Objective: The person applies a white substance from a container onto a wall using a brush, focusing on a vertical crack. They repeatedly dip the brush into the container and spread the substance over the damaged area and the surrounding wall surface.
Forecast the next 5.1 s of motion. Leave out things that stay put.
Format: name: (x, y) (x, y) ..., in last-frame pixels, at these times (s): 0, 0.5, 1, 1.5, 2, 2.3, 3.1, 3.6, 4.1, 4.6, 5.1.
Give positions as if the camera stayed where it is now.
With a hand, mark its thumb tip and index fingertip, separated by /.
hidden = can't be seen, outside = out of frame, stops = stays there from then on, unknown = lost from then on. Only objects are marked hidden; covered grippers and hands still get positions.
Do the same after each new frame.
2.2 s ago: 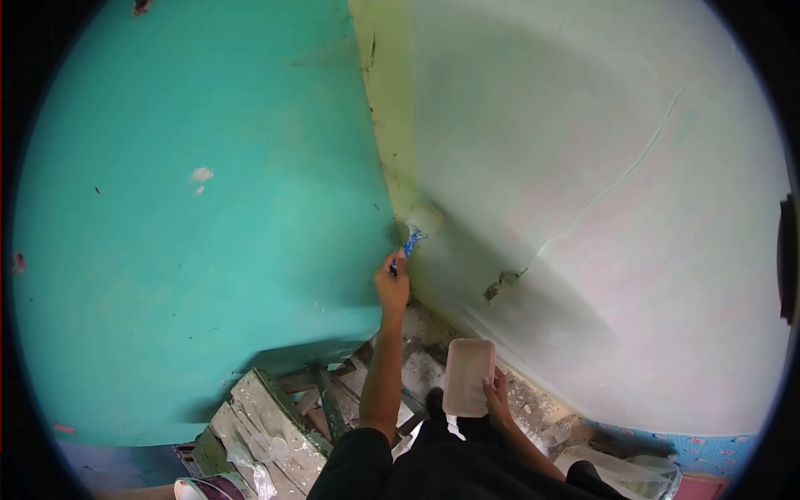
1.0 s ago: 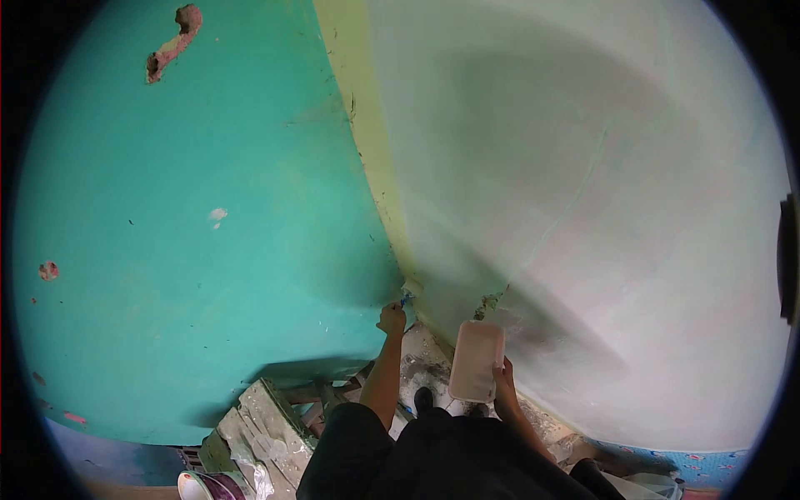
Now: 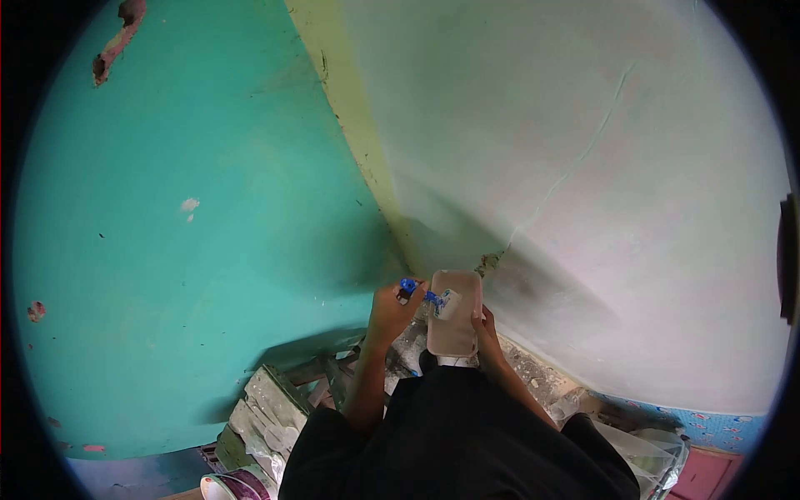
blue-handled paintbrush: (436, 301) (455, 295) (453, 298) (432, 322) (437, 309) (445, 249) (448, 256) (461, 208) (448, 285) (475, 191) (445, 279)
rectangular plastic paint container: (455, 315) (465, 313) (466, 313) (461, 310) (464, 308) (473, 316) (483, 325) (481, 326) (488, 331) stops
left hand: (426, 289)/(422, 286) (454, 288)/(447, 287) (448, 286)/(441, 286) (401, 322)/(407, 325) (409, 316)/(417, 313) (429, 274)/(434, 265) (439, 265)/(440, 267) (447, 242)/(452, 240) (442, 292)/(440, 292) (453, 232)/(460, 236) (438, 288)/(435, 293)
right hand: (475, 313)/(478, 304) (485, 313)/(487, 305) (488, 312)/(486, 305) (483, 310)/(481, 303) (485, 307)/(486, 300) (493, 315)/(495, 310) (504, 324)/(506, 319) (502, 325)/(503, 318) (508, 331)/(510, 325) stops

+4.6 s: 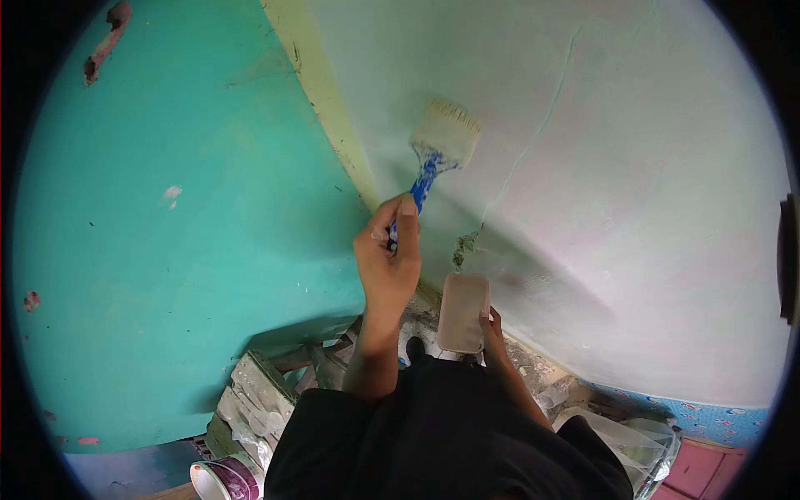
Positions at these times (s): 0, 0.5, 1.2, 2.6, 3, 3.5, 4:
blue-handled paintbrush: (431, 166) (422, 262) (416, 205) (403, 251) (373, 164) (396, 232) (376, 106)
left hand: (409, 206)/(419, 211) (414, 271)/(413, 276) (403, 230)/(407, 228) (394, 259)/(393, 264) (356, 195)/(366, 203) (386, 244)/(383, 250) (349, 143)/(360, 148)

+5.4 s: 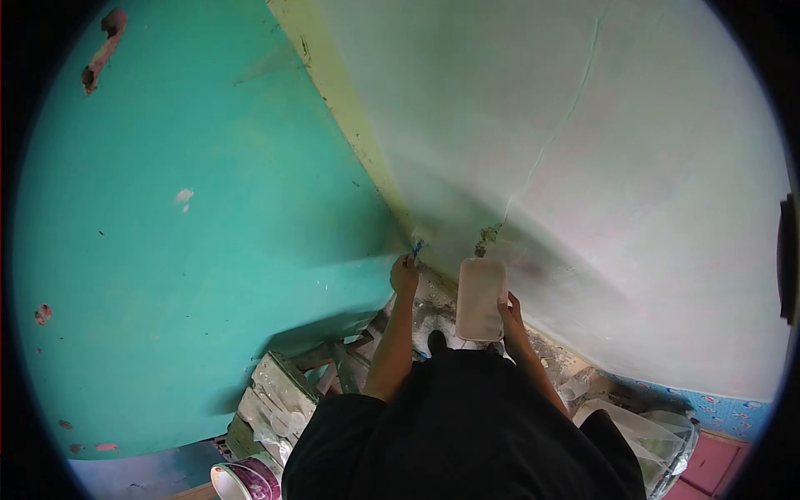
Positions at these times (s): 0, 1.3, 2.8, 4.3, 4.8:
blue-handled paintbrush: (419, 246) (427, 260) (418, 241) (359, 154) (408, 240)
rectangular plastic paint container: (481, 300) (473, 298) (478, 296) (465, 297) (482, 306)
left hand: (411, 255)/(409, 258) (412, 268)/(409, 267) (397, 263)/(406, 265) (341, 187)/(355, 193) (399, 252)/(400, 251)
right hand: (501, 299)/(504, 293) (495, 296)/(495, 288) (500, 296)/(498, 288) (486, 295)/(485, 289) (501, 306)/(504, 298)

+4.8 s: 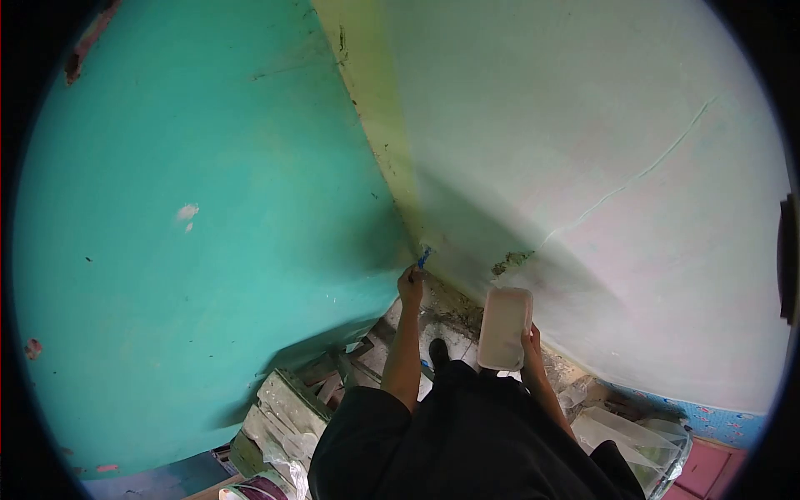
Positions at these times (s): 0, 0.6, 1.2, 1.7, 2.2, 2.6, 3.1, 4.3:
blue-handled paintbrush: (425, 255) (417, 209) (410, 166) (422, 224) outside (399, 132) (395, 76) (443, 283)
left hand: (416, 268)/(416, 266) (399, 222)/(401, 233) (391, 197)/(400, 213) (409, 233)/(406, 242) outside (377, 171)/(383, 174) (336, 82)/(311, 112) (424, 293)/(422, 294)
right hand: (526, 331)/(525, 321) (516, 329)/(514, 318) (514, 325)/(509, 314) (521, 323)/(519, 313) (515, 324)/(513, 314) (518, 326)/(517, 316) (514, 322)/(514, 311) (523, 320)/(520, 307)

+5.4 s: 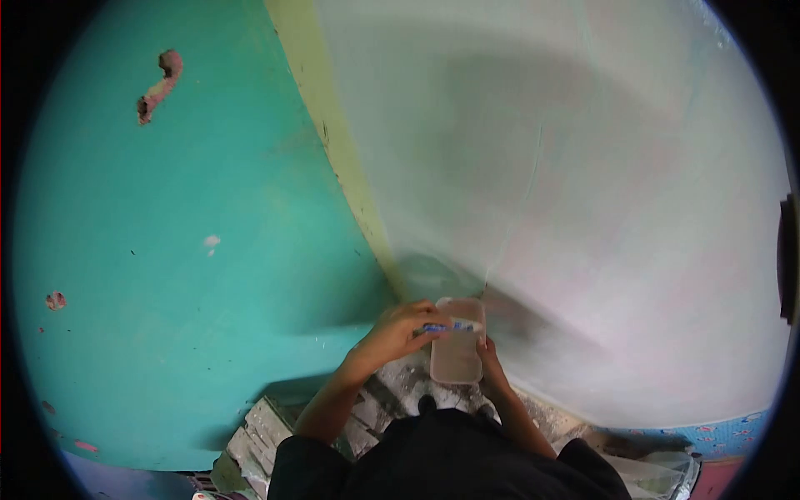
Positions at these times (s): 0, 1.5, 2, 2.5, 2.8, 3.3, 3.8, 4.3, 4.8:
blue-handled paintbrush: (455, 326) outside (442, 277) (437, 202) outside (434, 268) (391, 195) (414, 211) (384, 214)
rectangular plastic paint container: (458, 343) (449, 343) (457, 351) (457, 356) (464, 359) (467, 363) (454, 361) (450, 364) (440, 359)
left hand: (440, 335)/(445, 324) outside (424, 311)/(430, 310) (428, 217)/(438, 197) outside (416, 302)/(423, 300) (379, 210)/(385, 198) (398, 253)/(404, 252) (370, 222)/(381, 215)
right hand: (482, 338)/(476, 334) (469, 342)/(468, 340) (475, 347)/(478, 346) (476, 355)/(479, 353) (482, 359)/(486, 357) (486, 361)/(490, 359) (473, 360)/(476, 358) (469, 362)/(473, 361) (457, 356)/(465, 354)

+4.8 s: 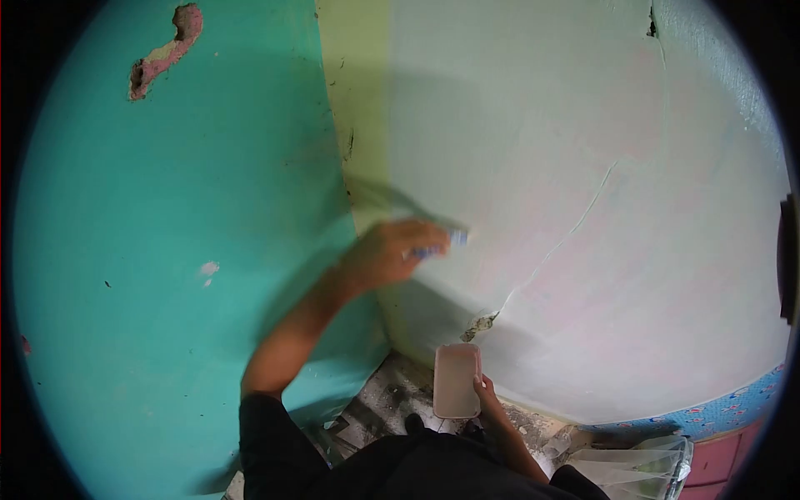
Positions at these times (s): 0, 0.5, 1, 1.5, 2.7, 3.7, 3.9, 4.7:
blue-handled paintbrush: (444, 242) (444, 216) (424, 241) (475, 200) (440, 351) (412, 259) (421, 255) (455, 151)
rectangular plastic paint container: (456, 381) (454, 385) (447, 381) (450, 379) (451, 368) (464, 366) (467, 372) (474, 376)
left hand: (425, 251)/(442, 244) (425, 259)/(436, 261) (399, 265)/(425, 258) (450, 250)/(468, 246) (439, 346)/(435, 345) (382, 285)/(382, 276) (397, 282)/(396, 273) (432, 143)/(426, 144)
right hand: (478, 377)/(477, 374) (474, 383)/(472, 380) (466, 377)/(466, 375) (470, 375)/(469, 372) (473, 367)/(468, 359) (486, 365)/(483, 358) (490, 371)/(486, 364) (495, 372)/(493, 365)

